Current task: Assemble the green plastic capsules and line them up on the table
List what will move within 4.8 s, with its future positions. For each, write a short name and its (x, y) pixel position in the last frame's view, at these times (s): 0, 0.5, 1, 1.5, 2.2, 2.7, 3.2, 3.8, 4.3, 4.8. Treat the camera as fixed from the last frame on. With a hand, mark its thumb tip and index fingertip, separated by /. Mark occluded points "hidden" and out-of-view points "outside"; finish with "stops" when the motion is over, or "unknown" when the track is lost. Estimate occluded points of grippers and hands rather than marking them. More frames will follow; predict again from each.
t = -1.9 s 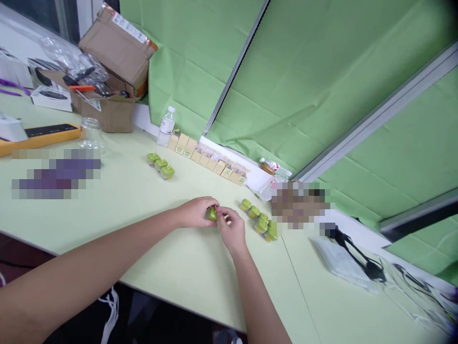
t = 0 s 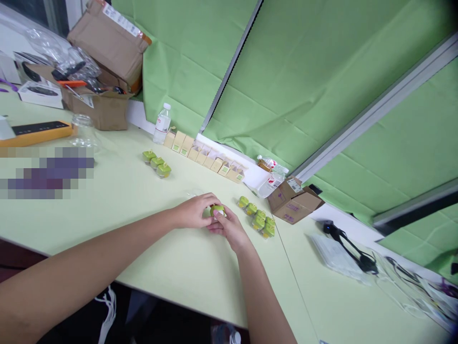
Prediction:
green plastic capsule lid: (218, 210) (217, 210) (218, 209) (216, 210) (214, 203) (212, 199) (212, 199) (212, 199) (215, 201) (219, 209)
left hand: (213, 217)/(222, 210) (212, 216)/(227, 210) (211, 217)/(229, 210) (212, 220)/(225, 208) (215, 212)/(216, 200) (214, 208)/(214, 196) (213, 209)/(214, 196) (213, 209)/(214, 196) (213, 210)/(216, 198) (211, 214)/(223, 208)
right hand: (214, 210)/(212, 207) (212, 211)/(212, 207) (214, 212)/(213, 209) (217, 215)/(213, 210) (220, 211)/(222, 202) (220, 209)/(225, 202) (221, 209)/(225, 203) (217, 216)/(221, 210) (226, 208)/(222, 205) (218, 210)/(218, 210)

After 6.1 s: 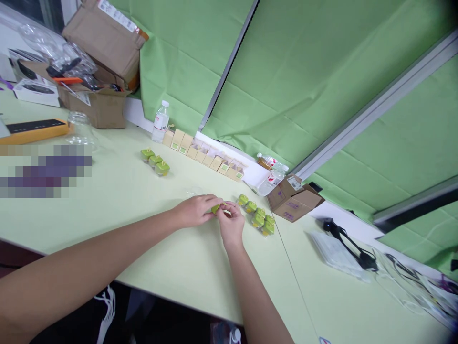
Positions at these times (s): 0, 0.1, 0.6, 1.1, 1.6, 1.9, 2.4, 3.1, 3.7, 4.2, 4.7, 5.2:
green plastic capsule lid: (218, 207) (218, 208) (217, 206) (218, 205) (211, 198) (213, 199) (213, 206) (212, 206) (212, 205) (213, 202) (213, 204) (215, 207)
left hand: (211, 213)/(223, 205) (212, 213)/(223, 205) (210, 212)/(223, 205) (213, 211)/(221, 203) (210, 205)/(212, 193) (210, 205)/(214, 195) (210, 210)/(218, 206) (209, 209)/(217, 206) (210, 209)/(216, 203) (211, 208)/(215, 199) (211, 209)/(216, 201) (211, 211)/(218, 207)
right hand: (218, 208)/(218, 208) (219, 208)/(219, 208) (217, 207)/(217, 206) (221, 208)/(222, 210) (227, 203)/(228, 200) (222, 204)/(223, 202) (219, 209)/(214, 208) (216, 209)/(211, 206) (218, 207)/(215, 206) (221, 205)/(219, 202) (218, 207)/(216, 206) (220, 209)/(215, 210)

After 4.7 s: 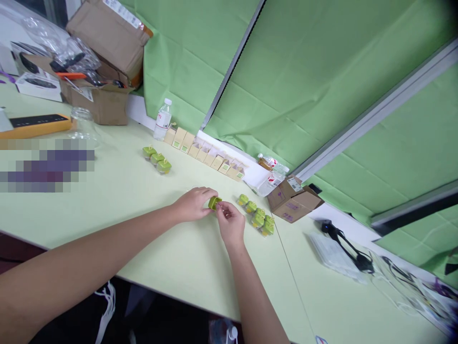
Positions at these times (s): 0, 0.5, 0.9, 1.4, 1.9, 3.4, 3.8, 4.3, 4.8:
green plastic capsule lid: (214, 203) (216, 206) (214, 208) (215, 201) (219, 202) (219, 210) (219, 208) (221, 203) (222, 203)
left hand: (212, 208)/(217, 200) (212, 210)/(219, 206) (211, 210)/(219, 206) (213, 207)/(218, 199) (216, 208)/(220, 198) (215, 214)/(220, 210) (216, 214)/(222, 206) (222, 213)/(224, 198) (220, 213)/(224, 196)

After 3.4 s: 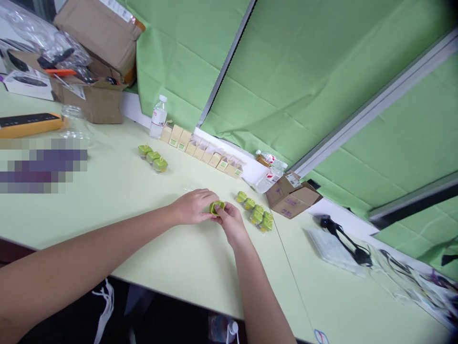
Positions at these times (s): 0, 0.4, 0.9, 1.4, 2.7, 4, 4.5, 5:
green plastic capsule lid: (217, 207) (216, 205) (219, 200) (219, 200) stops
left hand: (213, 211)/(217, 207) (213, 211)/(220, 203) (219, 210)/(221, 195) (218, 210)/(221, 193) (217, 200)/(214, 187) (219, 197)/(217, 191) stops
right hand: (215, 205)/(217, 208) (216, 204)/(218, 206) (221, 203)/(220, 203) (224, 201)/(223, 202) (229, 198)/(226, 201) (230, 197)/(226, 200) (228, 197)/(225, 201) (228, 197)/(225, 191)

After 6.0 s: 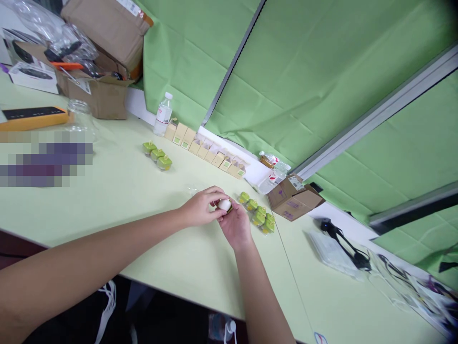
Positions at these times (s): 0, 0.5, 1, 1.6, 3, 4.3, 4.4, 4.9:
left hand: (223, 211)/(232, 201) (222, 213)/(230, 206) (222, 214)/(231, 208) (221, 213)/(230, 209) (221, 216)/(228, 207) (221, 214)/(226, 208) (221, 214)/(226, 208) (223, 213)/(228, 204)

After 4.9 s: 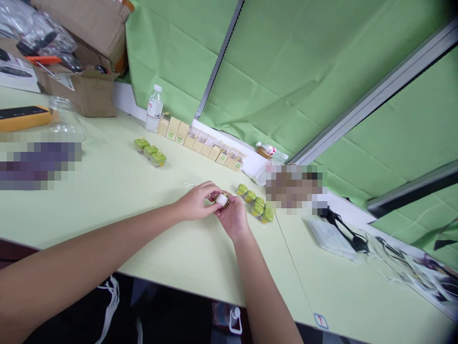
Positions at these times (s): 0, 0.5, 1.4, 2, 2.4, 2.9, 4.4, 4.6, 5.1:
green plastic capsule lid: (224, 200) (224, 198) (225, 198) (229, 199) (226, 194) (217, 196) (180, 171) (174, 169) (167, 166)
clear plastic capsule cup: (190, 184) (190, 184) (190, 184) (195, 184) (210, 197) (210, 200) hidden hidden (166, 171)
left hand: (219, 205)/(225, 196) (216, 203)/(222, 193) (215, 207)/(223, 197) (195, 190)/(199, 174) (210, 206)/(216, 189) (212, 205)/(220, 191) (180, 176)/(182, 168) (174, 172)/(174, 164) (196, 181)/(201, 172)
right hand: (227, 197)/(223, 192) (225, 202)/(223, 194) (216, 201)/(222, 196) (234, 194)/(228, 190) (231, 192)/(229, 185) (219, 196)/(217, 185) (221, 195)/(218, 193) (220, 196)/(217, 194) (223, 196)/(225, 191)

